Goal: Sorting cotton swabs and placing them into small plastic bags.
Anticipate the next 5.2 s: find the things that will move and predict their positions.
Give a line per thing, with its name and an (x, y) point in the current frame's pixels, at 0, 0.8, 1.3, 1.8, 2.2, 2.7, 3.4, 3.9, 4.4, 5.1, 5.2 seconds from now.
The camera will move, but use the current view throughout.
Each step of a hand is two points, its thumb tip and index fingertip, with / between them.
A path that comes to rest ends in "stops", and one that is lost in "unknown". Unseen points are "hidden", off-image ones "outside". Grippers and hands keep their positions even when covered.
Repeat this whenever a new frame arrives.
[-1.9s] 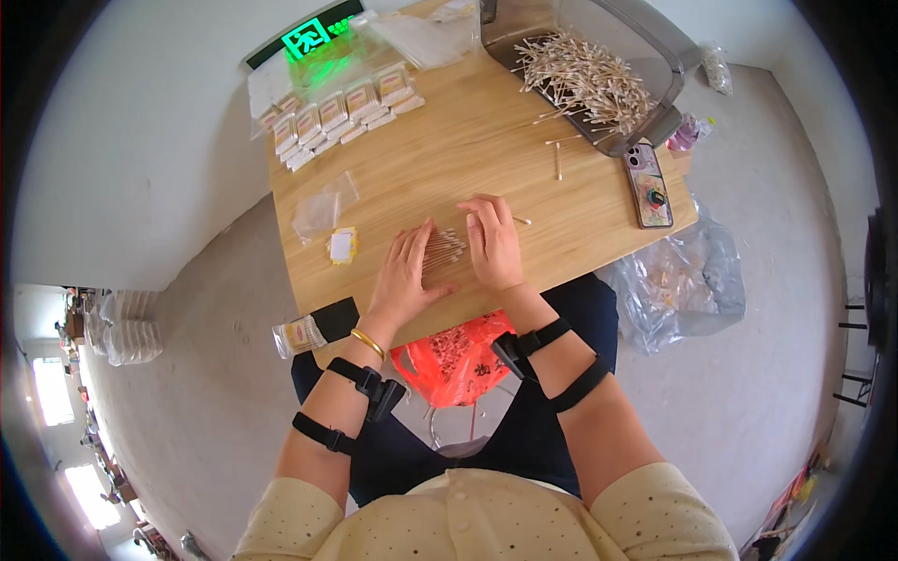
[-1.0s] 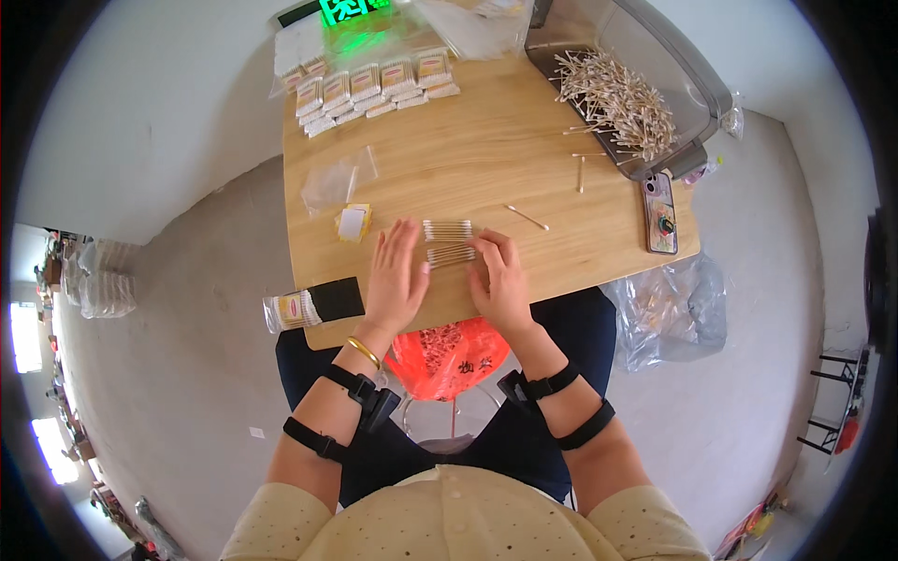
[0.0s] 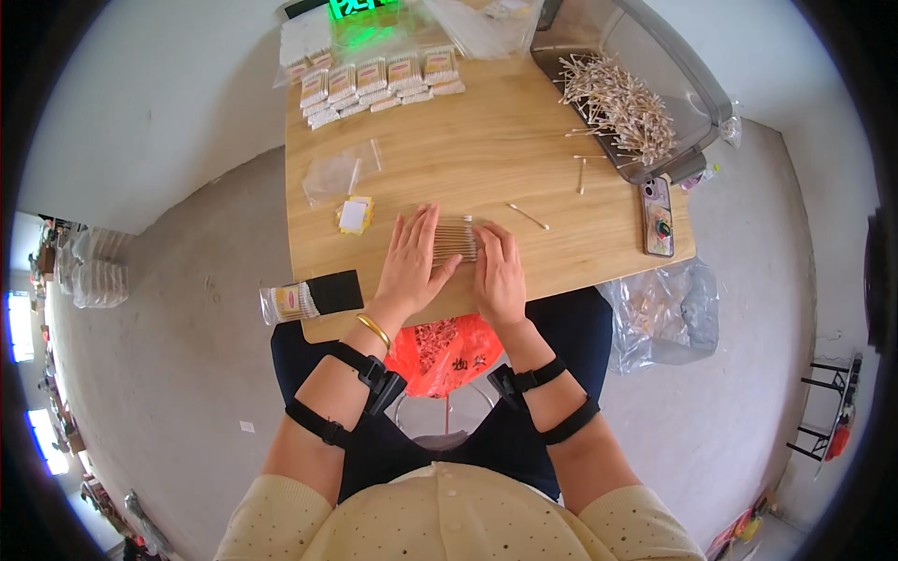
left hand: (457, 256)/(435, 202) (410, 249)/(412, 217) stops
right hand: (481, 252)/(479, 228) (460, 278)/(456, 259) (470, 259)/(471, 250) (467, 252)/(471, 248) (453, 320)/(452, 312) (466, 264)/(458, 248) (466, 254)/(459, 240) (461, 247)/(462, 240) (466, 247)/(467, 242) (455, 302)/(453, 292) (474, 270)/(473, 258)

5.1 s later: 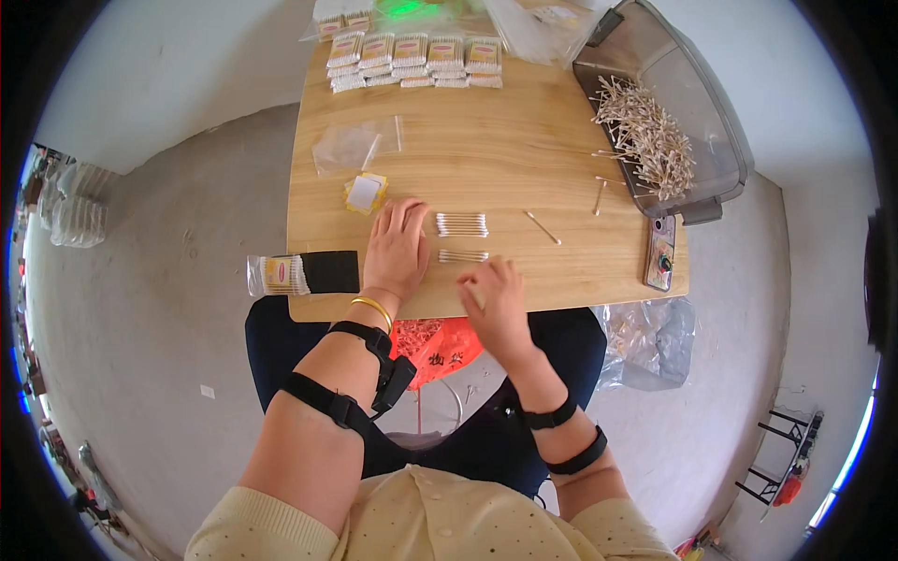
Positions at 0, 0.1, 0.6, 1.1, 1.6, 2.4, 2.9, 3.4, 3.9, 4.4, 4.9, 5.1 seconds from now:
bunch of cotton swabs: (462, 233) (462, 233) (460, 235) (456, 234) (454, 236) (454, 238) (464, 244) (454, 244) (463, 247) (462, 247) (453, 248) (450, 248)
single cotton swab: (543, 227) (543, 227) (543, 227) (543, 227) (543, 227) (543, 227) (542, 224) (456, 221) hidden hidden hidden hidden
left hand: (419, 237)/(426, 208) (420, 236)/(424, 208) (421, 234)/(426, 208) (423, 239)/(426, 209) (424, 236)/(426, 208) (425, 237)/(429, 209) (425, 236)/(427, 210) (424, 238)/(424, 209) (440, 250)/(436, 213) (459, 263)/(442, 209) (463, 270)/(429, 214) (452, 273)/(419, 217)
right hand: (454, 302)/(455, 292) (478, 272)/(480, 260) (472, 263)/(472, 246) (467, 255)/(465, 235) (466, 248)/(464, 228) (472, 234)/(466, 218) (539, 221)/(543, 217) (457, 214)/(454, 212) (493, 236)/(484, 216) (473, 269)/(493, 226) (442, 269)/(469, 218) (440, 271)/(467, 218)

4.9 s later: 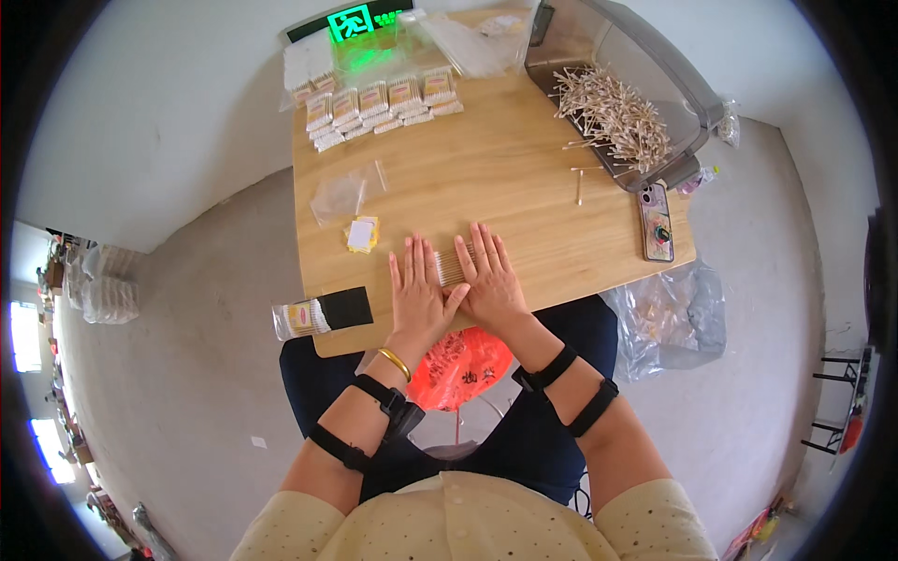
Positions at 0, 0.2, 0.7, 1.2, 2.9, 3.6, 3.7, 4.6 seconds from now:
bunch of cotton swabs: (450, 266) (448, 267) (449, 265) (452, 264) hidden (320, 313) (320, 313) (307, 314)
left hand: (465, 285)/(424, 241) (455, 290)/(416, 246) (465, 313)/(426, 270) (375, 320)/(341, 290) (282, 300)/(302, 307) (300, 306)/(308, 305) (310, 304)/(312, 303) (308, 303)/(307, 298)

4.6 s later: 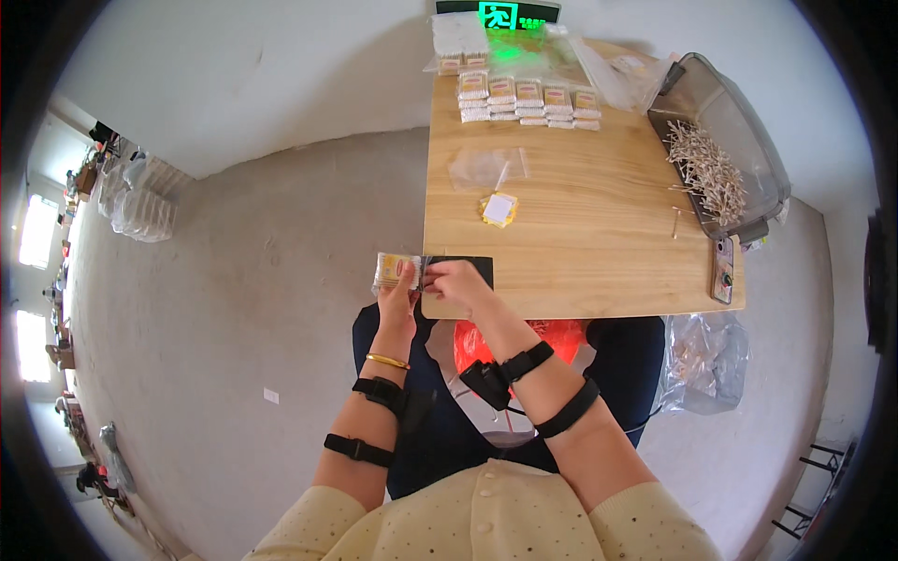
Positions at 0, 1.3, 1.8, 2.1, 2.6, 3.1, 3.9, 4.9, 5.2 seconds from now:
small labelled plastic bag of swabs: (400, 272) (496, 312) (537, 363) (539, 363) (547, 353) (546, 356) (555, 356) (557, 345) (557, 347)
left hand: (409, 262)/(404, 258) (459, 318)/(445, 276) (516, 329)/(509, 322) (523, 333)/(518, 324) (526, 327)/(521, 317) (525, 326)/(520, 320) (538, 328)/(531, 319) (517, 329)/(512, 320) (526, 329)/(523, 322)
right hand: (432, 285)/(417, 272) (523, 305)/(527, 299) (548, 329)/(552, 319) (549, 332)/(553, 323) (557, 324)/(559, 315) (558, 320)/(560, 312) (558, 325)/(563, 319) (573, 306)/(574, 303) (571, 309)/(572, 304)

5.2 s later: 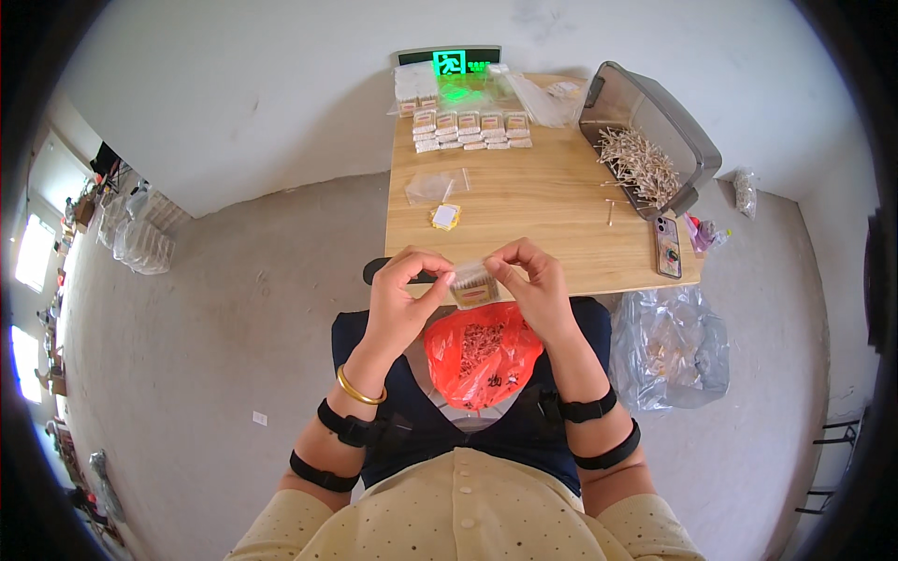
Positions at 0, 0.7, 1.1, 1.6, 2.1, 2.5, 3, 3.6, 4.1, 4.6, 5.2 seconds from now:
small labelled plastic bag of swabs: (473, 286) (474, 288) (474, 276) (478, 278) (476, 286) (471, 284) (462, 291) (456, 300) (455, 278) (453, 293) (495, 309)
left hand: (450, 278)/(446, 272) (459, 275)/(455, 273) (454, 264)/(446, 263) (474, 269)/(461, 274) (475, 276)/(462, 277) (483, 289)/(482, 271) (485, 309)/(483, 295) (464, 303)/(463, 297) (436, 267)/(442, 258) (478, 308)/(473, 283) (458, 326)/(476, 292)
right hand: (488, 263)/(492, 263) (479, 272)/(484, 269) (489, 262)/(493, 260) (482, 271)/(494, 275) (480, 283)/(495, 286) (480, 275)/(483, 284) (467, 288)/(478, 281) (475, 286)/(482, 280) (489, 269)/(494, 268) (477, 307)/(465, 298) (486, 310)/(474, 294)

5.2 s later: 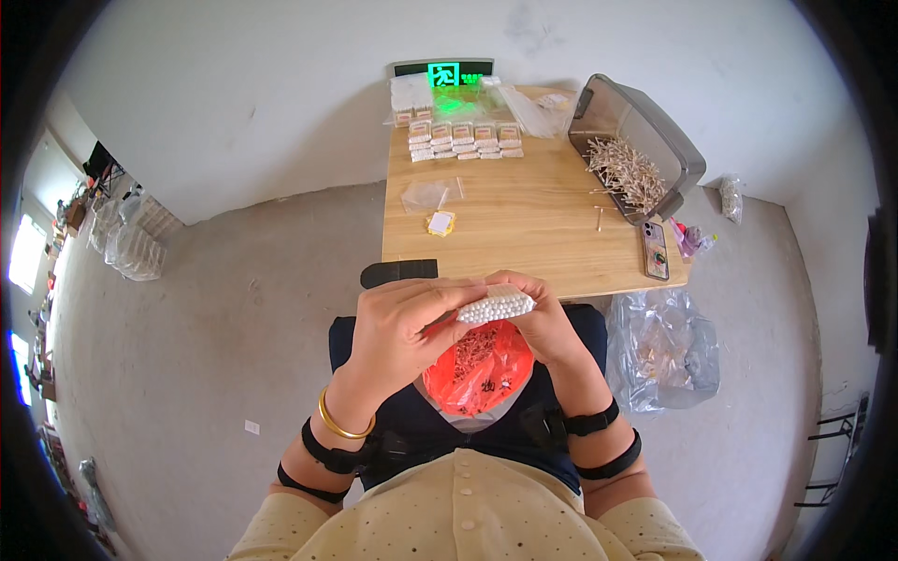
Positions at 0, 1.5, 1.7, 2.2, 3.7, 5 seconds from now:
small labelled plastic bag of swabs: (495, 304) (488, 316) (486, 318) (469, 310) (519, 135) (498, 124)
left hand: (461, 320)/(479, 286) (484, 340)/(486, 310) (482, 344)/(484, 309) (471, 324)/(469, 278) (461, 273)/(454, 278) (456, 261)/(456, 264)
right hand: (486, 306)/(474, 291) (467, 317)/(458, 307) (468, 320)/(457, 310) (463, 321)/(452, 313) (533, 149)/(537, 154) (456, 201)/(460, 207)

